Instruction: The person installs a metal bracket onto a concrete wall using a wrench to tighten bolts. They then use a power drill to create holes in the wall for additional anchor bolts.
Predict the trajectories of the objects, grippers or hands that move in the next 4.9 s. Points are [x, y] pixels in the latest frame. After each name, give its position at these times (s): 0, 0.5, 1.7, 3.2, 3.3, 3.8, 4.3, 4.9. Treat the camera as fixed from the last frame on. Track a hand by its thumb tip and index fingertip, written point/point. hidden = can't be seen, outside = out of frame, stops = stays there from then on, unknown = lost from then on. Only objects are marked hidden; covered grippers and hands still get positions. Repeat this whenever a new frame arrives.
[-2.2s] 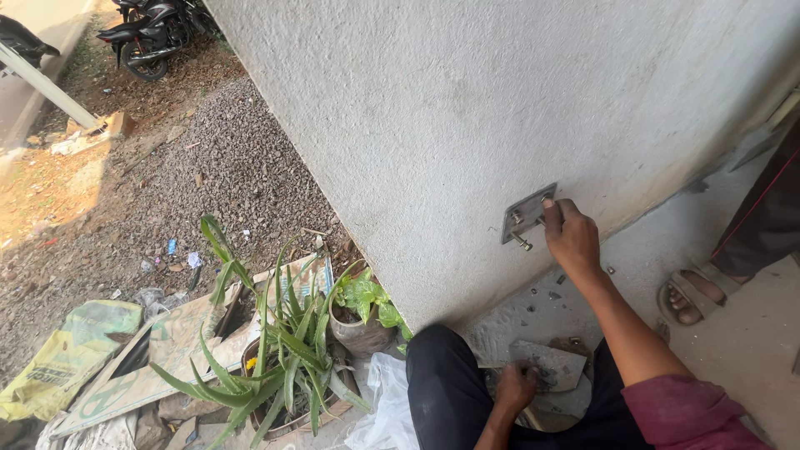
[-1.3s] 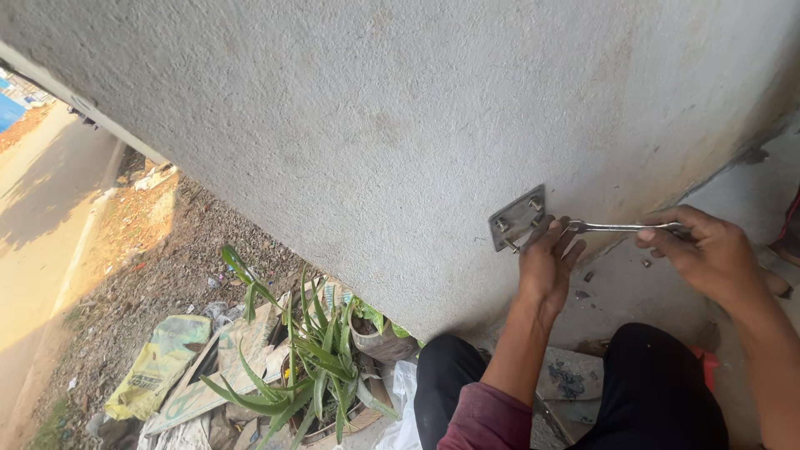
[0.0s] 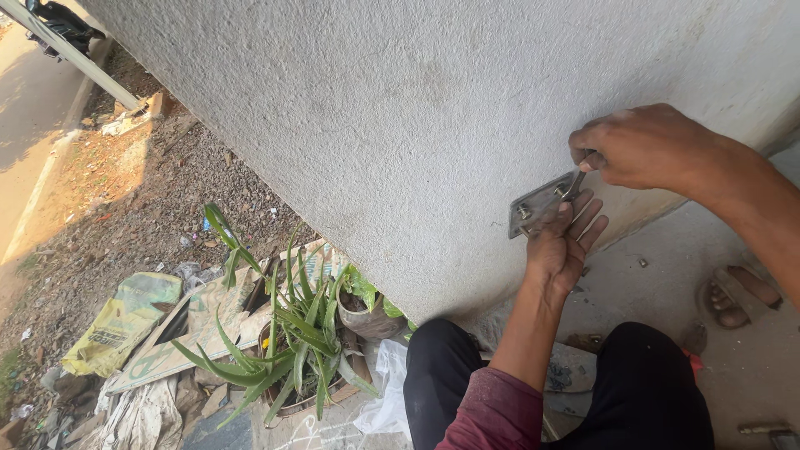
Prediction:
steel wrench: [579, 179] [574, 182] [634, 213] [592, 205] [600, 208] [550, 262] [547, 278] [603, 212]
left hand: [565, 205]/[577, 193] [561, 206]/[572, 197] [561, 226]/[583, 217] [561, 232]/[576, 222] [561, 233]/[574, 225] [536, 302]/[533, 284] [533, 269]/[542, 261] [565, 232]/[583, 228]
right hand: [598, 163]/[596, 163] [590, 173]/[592, 166] [659, 216]/[678, 208] [590, 209]/[597, 195] [615, 200]/[625, 194] [538, 290]/[531, 284] [549, 301]/[542, 303] [651, 211]/[625, 195]

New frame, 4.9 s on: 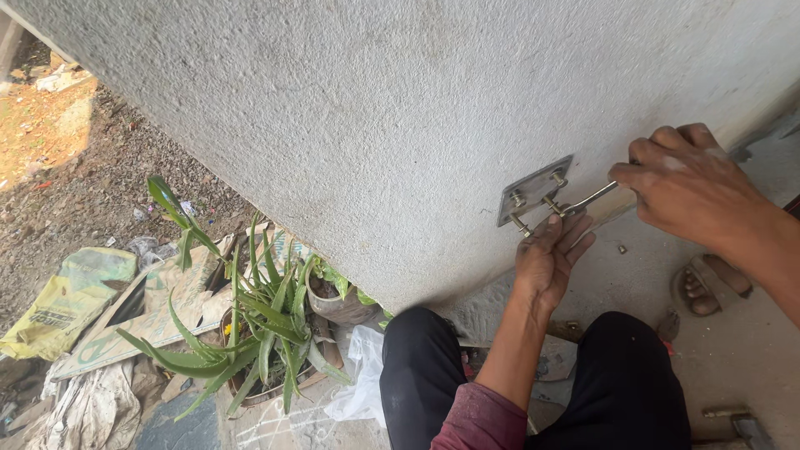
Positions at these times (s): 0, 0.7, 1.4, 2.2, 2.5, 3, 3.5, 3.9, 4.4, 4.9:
steel wrench: [595, 196] [583, 196] [588, 195] [583, 200] [584, 197] [593, 202] [596, 202] [539, 250] [585, 271] [577, 229]
left hand: [553, 217]/[570, 212] [556, 217]/[567, 210] [567, 225]/[568, 208] [574, 220]/[566, 220] [572, 220]/[569, 219] [569, 219]/[569, 215] [567, 220]/[563, 213] [481, 329]/[477, 313] [523, 244]/[539, 243] [524, 241]/[532, 236]
right hand: [647, 196]/[620, 177] [631, 191]/[604, 178] [642, 193]/[612, 173] [639, 192]/[610, 177] [633, 187]/[604, 172] [636, 184]/[622, 175] [610, 205]/[606, 198] [517, 270]/[507, 272] [591, 298]/[577, 287] [609, 222]/[609, 215]

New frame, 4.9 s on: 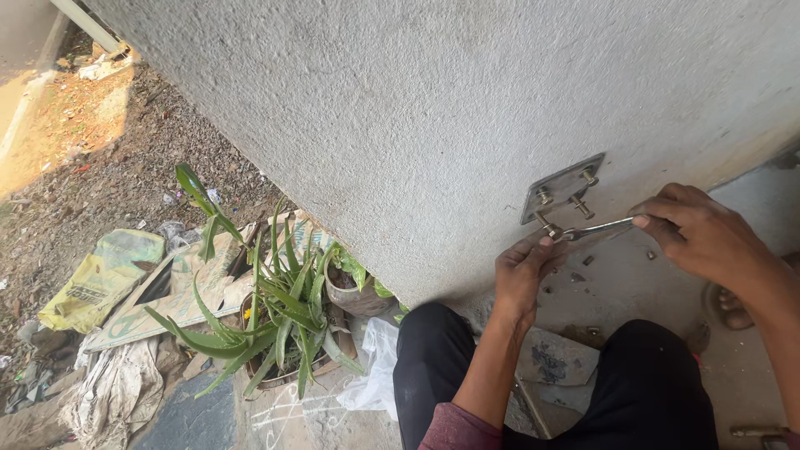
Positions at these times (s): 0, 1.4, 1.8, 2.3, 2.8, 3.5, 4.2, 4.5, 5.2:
steel wrench: [602, 226] [604, 219] [585, 223] [548, 246] [526, 242] [592, 216] [579, 216] [588, 218] [618, 304]
left hand: [545, 236]/[555, 232] [559, 236]/[552, 230] [555, 235]/[547, 227] [547, 230]/[537, 226] [416, 287]/[424, 275] [542, 229]/[559, 233] [545, 236]/[549, 228] [529, 209]/[548, 211] [552, 177]/[554, 187]
right hand: [637, 220]/[638, 213] [630, 217]/[628, 211] [613, 220]/[607, 215] [530, 260]/[527, 259] [514, 271]/[498, 282] [640, 208]/[621, 201] [631, 213]/[595, 192] [639, 225]/[615, 204] [650, 312]/[647, 310]

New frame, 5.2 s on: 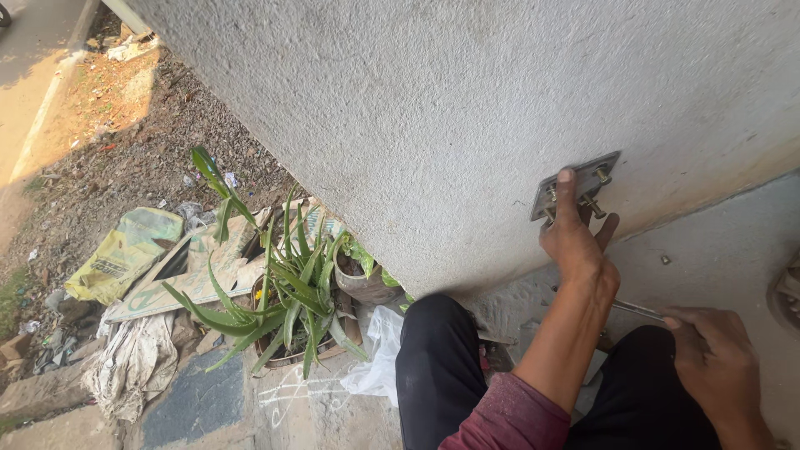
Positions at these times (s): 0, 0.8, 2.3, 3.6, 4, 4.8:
steel wrench: [638, 309] [648, 270] [538, 207] [589, 239] [584, 240] [509, 304]
anchor bolt: [560, 217] [557, 214] [553, 193] [552, 224] stops
left hand: [570, 176]/[573, 187] [543, 222]/[553, 216] [441, 272]/[443, 256] [568, 238]/[562, 229] [563, 237]/[559, 231] [472, 269]/[482, 264]
right hand: [672, 319]/[668, 316] [685, 281]/[683, 275] [547, 232]/[544, 233] [605, 241]/[598, 242] [598, 246]/[593, 241] [543, 321]/[526, 326]

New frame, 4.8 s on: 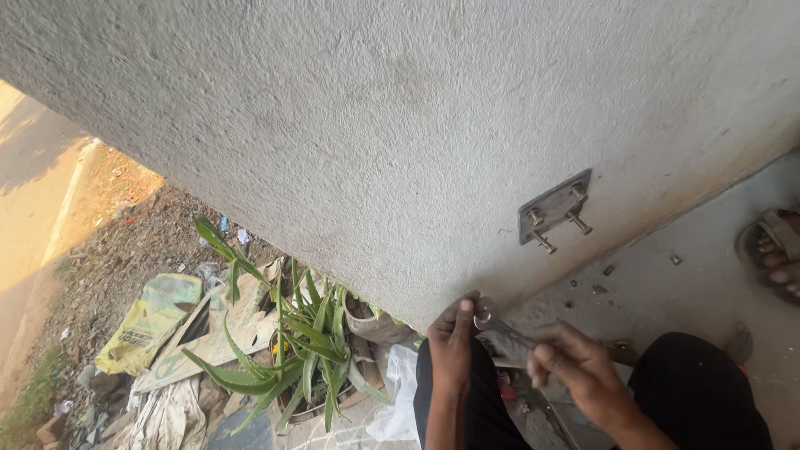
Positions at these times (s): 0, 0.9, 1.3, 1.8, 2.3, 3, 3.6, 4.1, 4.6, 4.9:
steel wrench: [506, 330] [582, 255] [557, 266] [510, 276] [583, 253] [580, 252] [541, 266] [538, 313] [597, 243] [588, 240]
left hand: [467, 297]/[478, 289] [555, 255]/[551, 248] [552, 260]/[549, 253] [461, 297]/[463, 285] [555, 260]/[544, 244] [556, 256]/[552, 249] [521, 272]/[515, 262] [502, 288]/[511, 279] [555, 248]/[556, 248] [558, 248]/[560, 251]
right hand: [541, 346]/[526, 351] [600, 257]/[591, 258] [566, 278]/[550, 283] [515, 311]/[497, 323] [597, 258]/[595, 254] [582, 256]/[580, 251] [512, 286]/[514, 277] [537, 343]/[517, 353] [619, 251]/[617, 244] [609, 246]/[608, 240]

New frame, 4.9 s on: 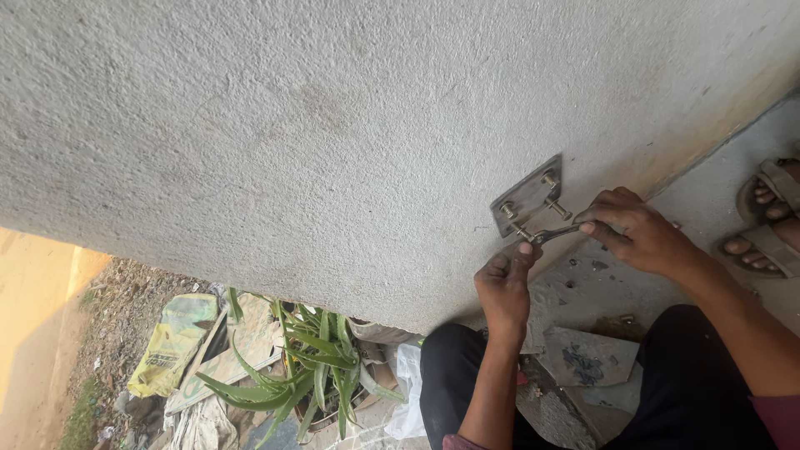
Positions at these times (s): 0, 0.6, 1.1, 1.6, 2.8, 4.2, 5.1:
steel wrench: [561, 231] [543, 243] [427, 327] [564, 261] [542, 239] [542, 296] [550, 237]
left hand: [526, 248]/[532, 249] [526, 244]/[527, 257] [379, 323]/[376, 312] [502, 244]/[492, 208] [513, 234]/[486, 206] [504, 273]/[509, 260] [530, 253]/[527, 247]
right hand: [583, 234]/[582, 227] [546, 249]/[542, 257] [455, 352]/[436, 370] [574, 272]/[571, 269] [561, 242]/[558, 236] [557, 313]/[554, 323] [569, 243]/[568, 234]

